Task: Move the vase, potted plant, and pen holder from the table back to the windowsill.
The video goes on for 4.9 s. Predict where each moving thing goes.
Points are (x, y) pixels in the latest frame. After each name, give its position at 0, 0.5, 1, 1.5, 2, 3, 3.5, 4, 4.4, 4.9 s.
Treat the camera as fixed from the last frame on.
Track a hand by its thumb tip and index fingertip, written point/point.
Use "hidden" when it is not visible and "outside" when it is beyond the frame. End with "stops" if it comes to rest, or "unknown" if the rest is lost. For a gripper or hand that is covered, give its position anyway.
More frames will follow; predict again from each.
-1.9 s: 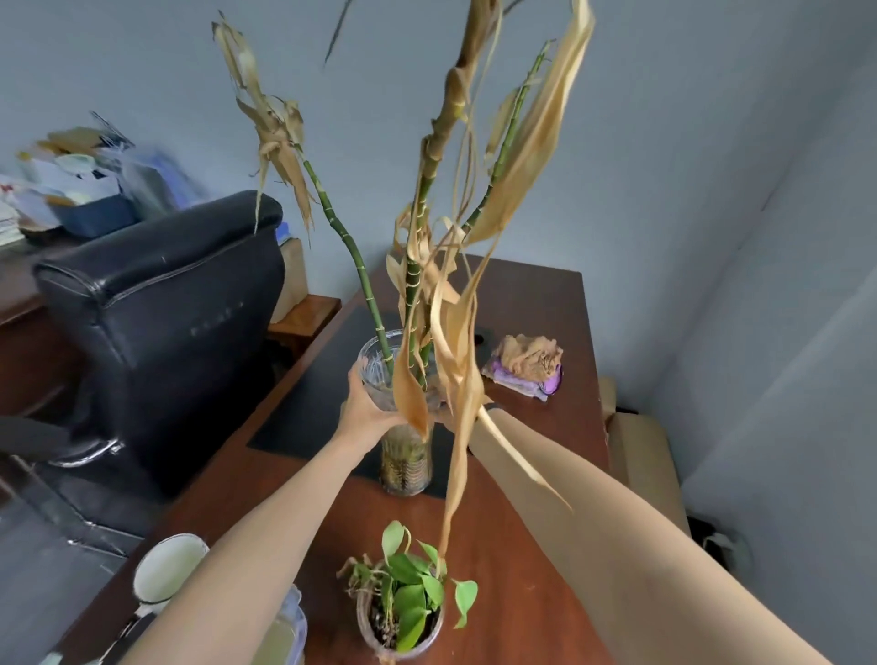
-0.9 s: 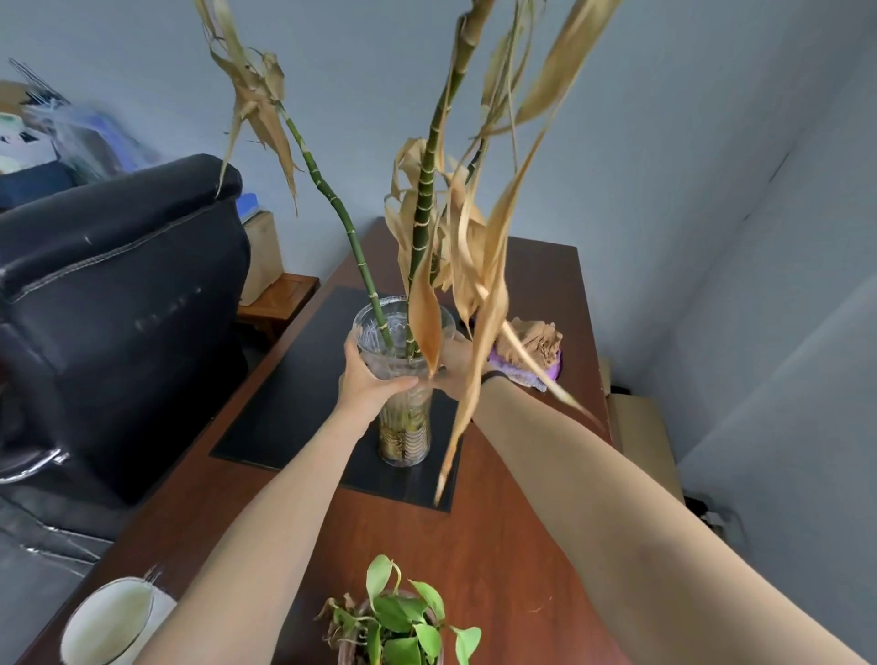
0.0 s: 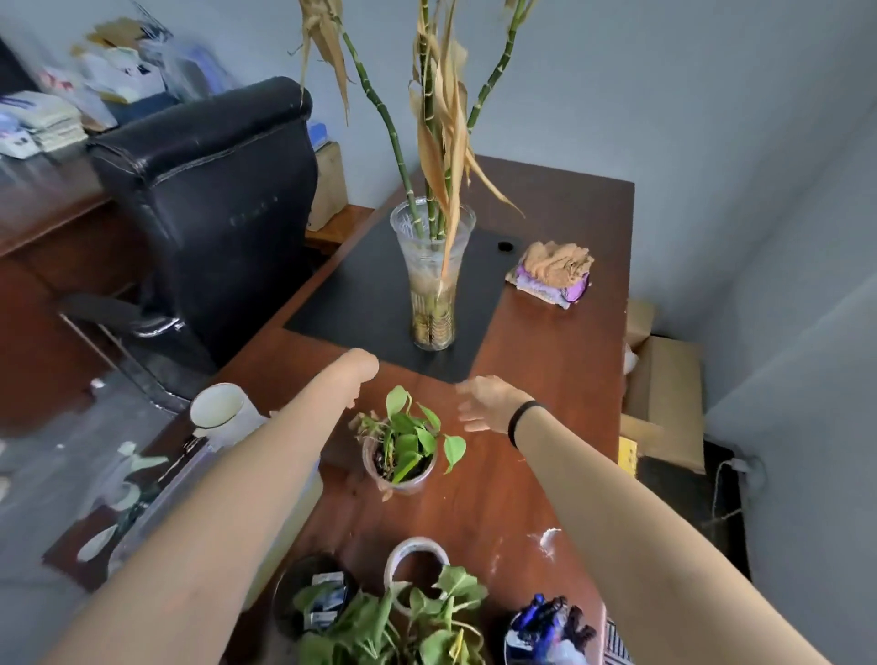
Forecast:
small plant in plastic pot: (401, 452) (403, 458) (408, 460) (485, 402) (587, 432) stops
bushy potted pothos: (397, 635) (397, 635) (397, 635) (397, 635) (397, 635) (397, 635) (397, 635) (397, 635) (420, 630) (409, 591)
left hand: (373, 371)/(362, 375) (368, 464)/(365, 465) (375, 464)/(374, 464) (457, 407)/(458, 410) (556, 431)/(559, 439) (533, 468)/(545, 472) (438, 578)/(458, 562) outside/(319, 664) outside outside
right hand: (456, 390)/(458, 393) (423, 489)/(418, 485) (419, 469)/(418, 470) (497, 419)/(506, 422) (601, 453)/(614, 458) (619, 521)/(611, 514) outside outside outside outside

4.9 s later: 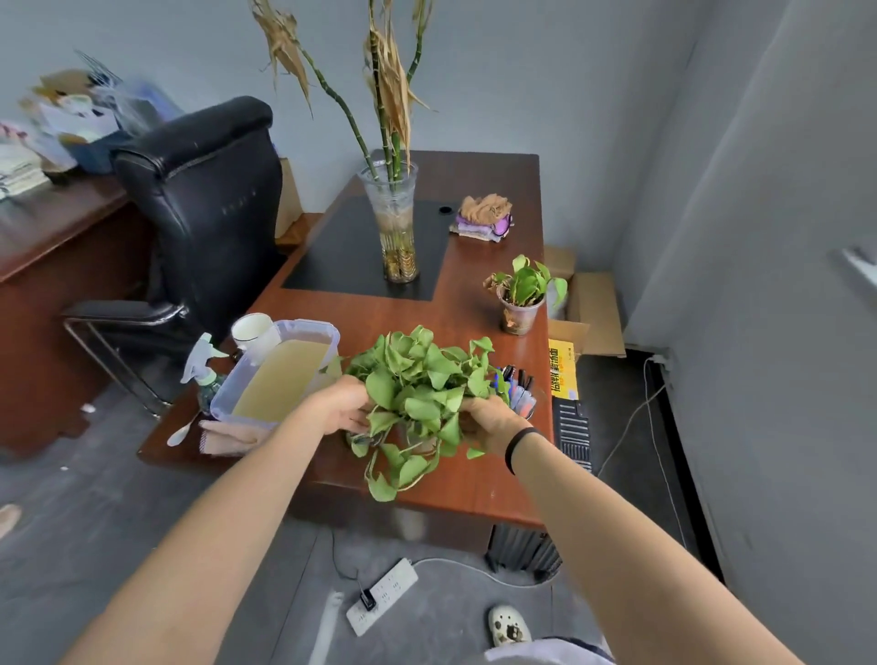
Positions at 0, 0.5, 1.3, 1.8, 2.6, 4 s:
bushy potted pothos: (418, 395) (464, 296) (514, 199) (518, 204) (523, 238) (524, 235)
left hand: (383, 395)/(386, 403) (420, 299)/(430, 300) (492, 201)/(485, 205) (501, 207)/(500, 209) (510, 248)/(508, 249) (487, 373)/(489, 380)
right hand: (447, 414)/(449, 406) (497, 321)/(500, 321) (556, 212)/(555, 212) (570, 223)/(561, 240) (547, 283)/(543, 290) (538, 394)/(532, 403)

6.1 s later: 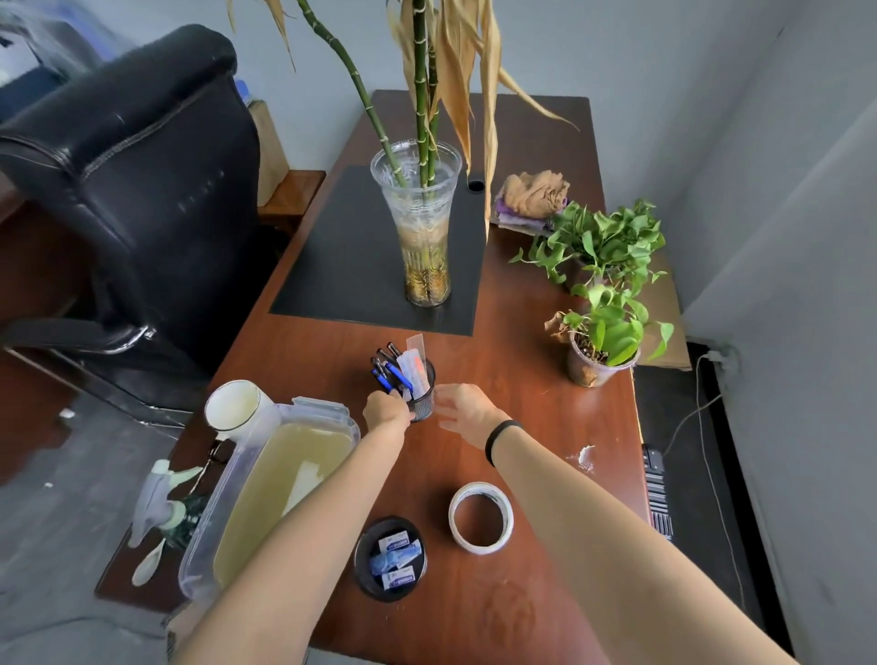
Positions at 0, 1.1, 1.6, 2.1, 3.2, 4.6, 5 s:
black mesh cup with erasers: (391, 558) hidden hidden (474, 391) stops
white tape roll: (481, 518) (524, 506) (559, 464) (540, 416) (531, 411) stops
right hand: (438, 397)/(429, 395) (555, 503)/(555, 480) (574, 480)/(589, 470) (544, 428)/(558, 429) (567, 404)/(573, 404) unknown

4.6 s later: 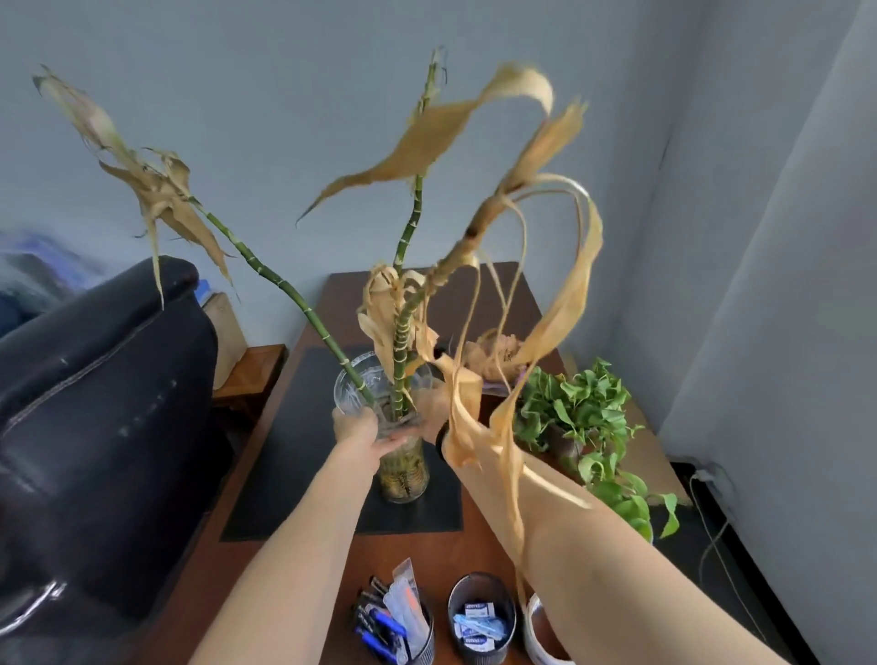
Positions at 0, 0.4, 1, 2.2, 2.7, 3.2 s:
glass vase with bamboo stalks: hidden (397, 434) outside outside outside outside

